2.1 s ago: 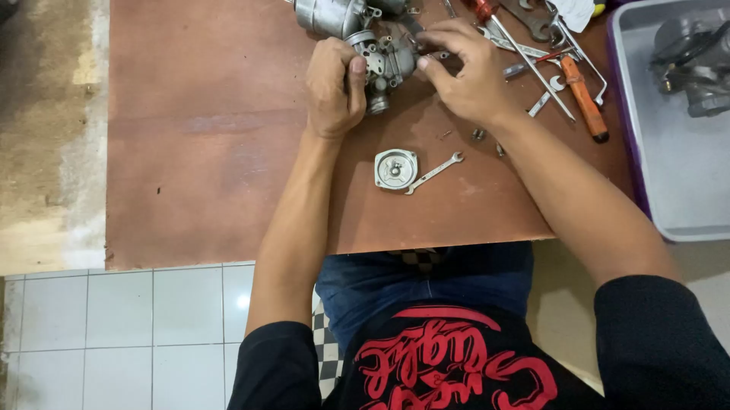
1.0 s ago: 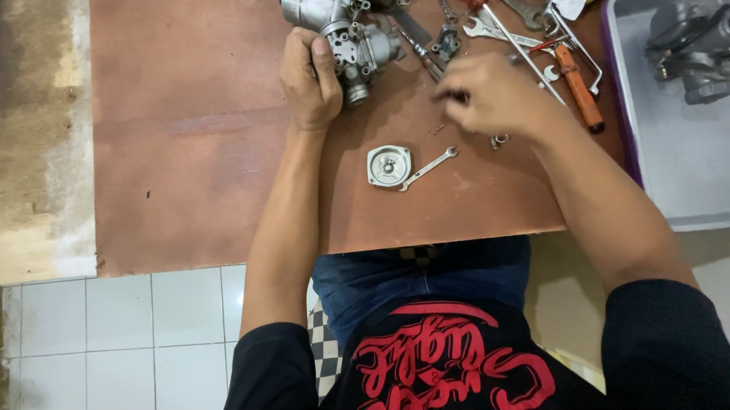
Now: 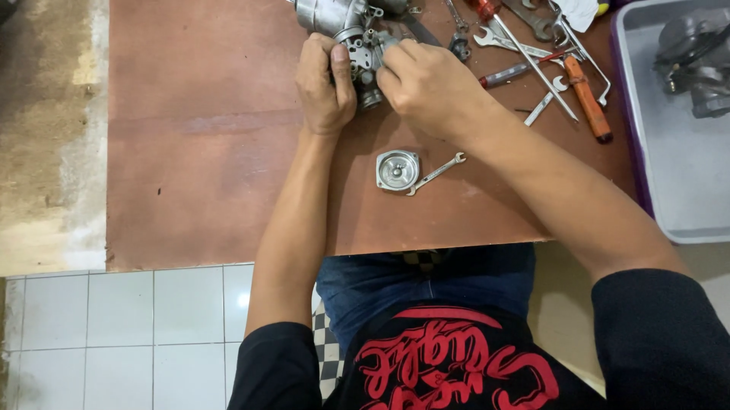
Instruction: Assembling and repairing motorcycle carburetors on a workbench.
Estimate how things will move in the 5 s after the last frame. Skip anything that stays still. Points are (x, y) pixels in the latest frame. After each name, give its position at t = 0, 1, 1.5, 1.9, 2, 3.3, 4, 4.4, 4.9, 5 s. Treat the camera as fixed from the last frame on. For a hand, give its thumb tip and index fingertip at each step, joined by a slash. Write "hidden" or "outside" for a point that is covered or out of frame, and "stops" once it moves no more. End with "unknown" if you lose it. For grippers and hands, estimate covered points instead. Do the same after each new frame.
small red screwdriver with clear handle: (522, 69) (522, 69) (522, 69) (522, 69) (522, 69) (522, 69) (507, 81) (505, 90) (509, 87) (511, 82)
left hand: (338, 43)/(341, 56) (338, 43)/(340, 57) (338, 44)/(340, 57) (339, 44)/(340, 57) (339, 45)/(341, 58) (329, 45)/(334, 49) (322, 57)/(314, 32) (298, 52)/(318, 37) (277, 47)/(321, 44) (277, 47)/(323, 49)
right hand: (394, 88)/(396, 83) (401, 65)/(385, 58) (393, 79)/(388, 69) (387, 80)/(377, 64) (392, 75)/(378, 58) (510, 76)/(498, 55) (488, 93)/(486, 81) (484, 108)/(476, 96) (487, 105)/(477, 87) (484, 106)/(476, 87)

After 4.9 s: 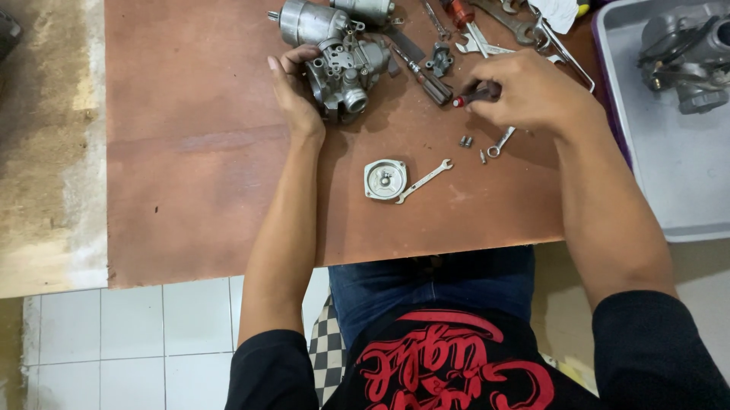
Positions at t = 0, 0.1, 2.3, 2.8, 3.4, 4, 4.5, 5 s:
grey metal carburetor body: (346, 73) (345, 73) (361, 84) stops
small red screwdriver with clear handle: (477, 96) (475, 92) hidden hidden (417, 4) (412, 9) (417, 8) (419, 6)
left hand: (267, 61)/(311, 55) (267, 61)/(313, 60) (333, 59)/(338, 58) stops

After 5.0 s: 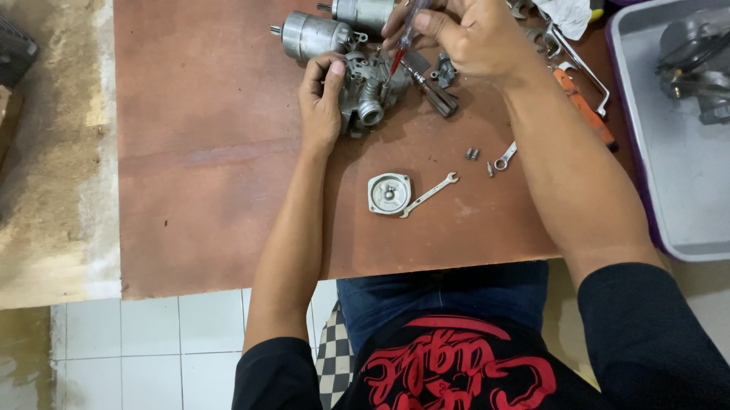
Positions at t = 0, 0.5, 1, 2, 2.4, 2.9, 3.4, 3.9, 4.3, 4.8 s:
grey metal carburetor body: (367, 89) (368, 88) (368, 88) (370, 86) (369, 85) (357, 85) (361, 67) (366, 50) (362, 49) (370, 59)
small red screwdriver with clear handle: (406, 39) (404, 37) (408, 40) (409, 34) (416, 37) (412, 54) (421, 60) (442, 59) (455, 78) (450, 88)
left hand: (338, 65)/(344, 64) (339, 64)/(345, 63) (339, 65)/(346, 64) (342, 61)/(347, 61) (343, 58)/(346, 59) (334, 64)/(335, 63) (338, 61)/(339, 28) (356, 64)/(346, 15) (354, 62)/(345, 23) (362, 74)/(352, 36)
right hand: (416, 15)/(398, 19) (400, 20)/(402, 18) (417, 20)/(400, 25) (409, 35)/(440, 24) (429, 32)/(423, 19) (454, 44)/(431, 31) (462, 69)/(440, 49) (456, 71)/(459, 49) (462, 85)/(466, 66) (451, 96)/(463, 72)

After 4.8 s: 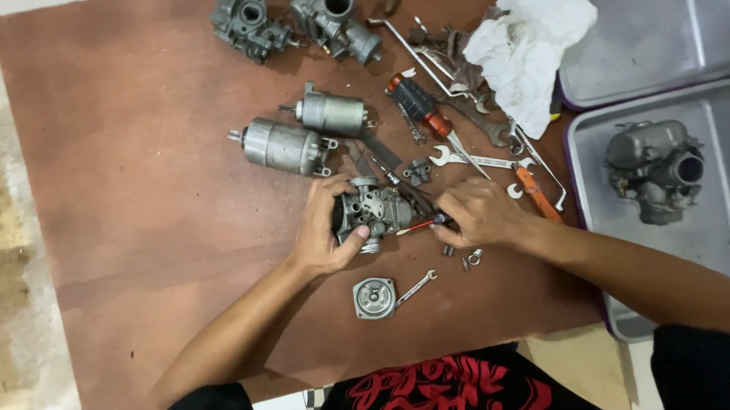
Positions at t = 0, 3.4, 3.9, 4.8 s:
grey metal carburetor body: (370, 213) (382, 207) (386, 212) (393, 219)
small red screwdriver with clear handle: (437, 220) hidden (533, 204) (538, 205)
left hand: (364, 228)/(349, 189) (373, 222)/(362, 186) (373, 224)/(366, 190) (381, 233)/(371, 196)

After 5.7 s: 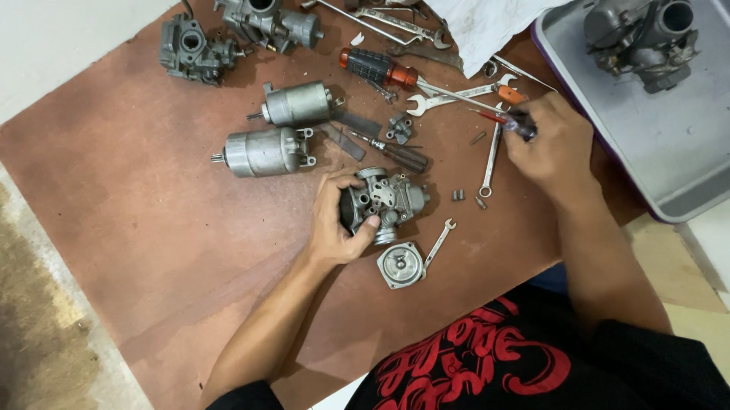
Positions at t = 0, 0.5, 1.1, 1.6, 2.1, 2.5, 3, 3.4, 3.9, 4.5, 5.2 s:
grey metal carburetor body: (382, 203) (375, 196) (372, 200) (371, 195) (372, 193) (362, 193) (357, 188) (369, 192) stops
small red screwdriver with clear handle: (512, 122) (491, 175) (416, 207) (417, 208) (444, 192) (454, 184) (449, 182) (451, 181) (448, 185) (453, 190) (439, 191)
left hand: (373, 216)/(357, 182) (368, 210)/(349, 180) (377, 228)/(353, 166) (387, 232)/(350, 164) (386, 233)/(351, 165) (385, 226)/(338, 173) (384, 217)/(336, 170) (386, 223)/(349, 178) (387, 222)/(350, 177) (386, 221)/(348, 176) (387, 220)/(354, 181)
right hand: (513, 122)/(523, 114) (477, 183)/(488, 173) (405, 216)/(411, 195) (408, 217)/(415, 194) (440, 198)/(440, 185) (449, 191)/(448, 176) (450, 188)/(445, 170) (450, 187)/(447, 171) (450, 190)/(448, 175) (468, 194)/(450, 183) (473, 198)/(447, 179)

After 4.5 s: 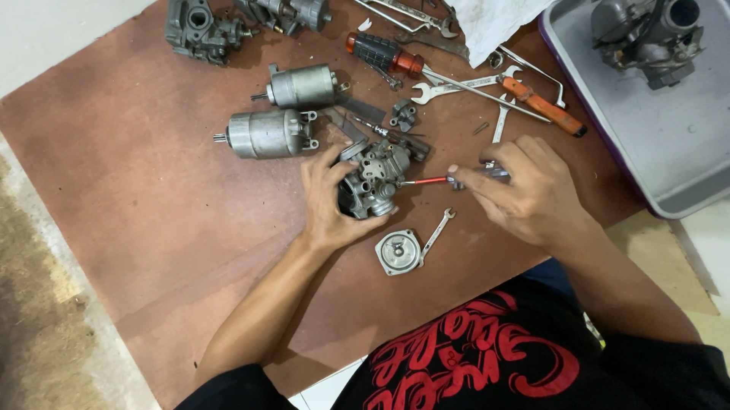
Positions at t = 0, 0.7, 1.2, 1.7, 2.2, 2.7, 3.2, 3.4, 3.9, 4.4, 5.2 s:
grey metal carburetor body: (372, 178) (372, 179) (372, 180) (374, 177) (367, 175) (363, 160) (359, 160) (361, 163) (363, 166) (364, 169) (351, 171)
small red screwdriver with clear handle: (456, 179) (442, 179) (446, 180) (462, 131) (465, 145) stops
left hand: (388, 210)/(352, 163) (389, 210)/(358, 167) (387, 207)/(360, 169) (391, 208)/(353, 160) (390, 202)/(341, 154) (385, 188)/(330, 141) (385, 187)/(329, 141) (385, 189)/(330, 143) (383, 191)/(331, 145) (381, 199)/(335, 143) (358, 195)/(321, 135)
right hand: (471, 184)/(453, 171) (475, 187)/(450, 167) (475, 191)/(456, 171) (476, 151)/(474, 128) (514, 142)/(517, 138) (506, 147)/(509, 139) (482, 154)/(495, 151) (487, 146)/(493, 144) (498, 138)/(499, 139) stops

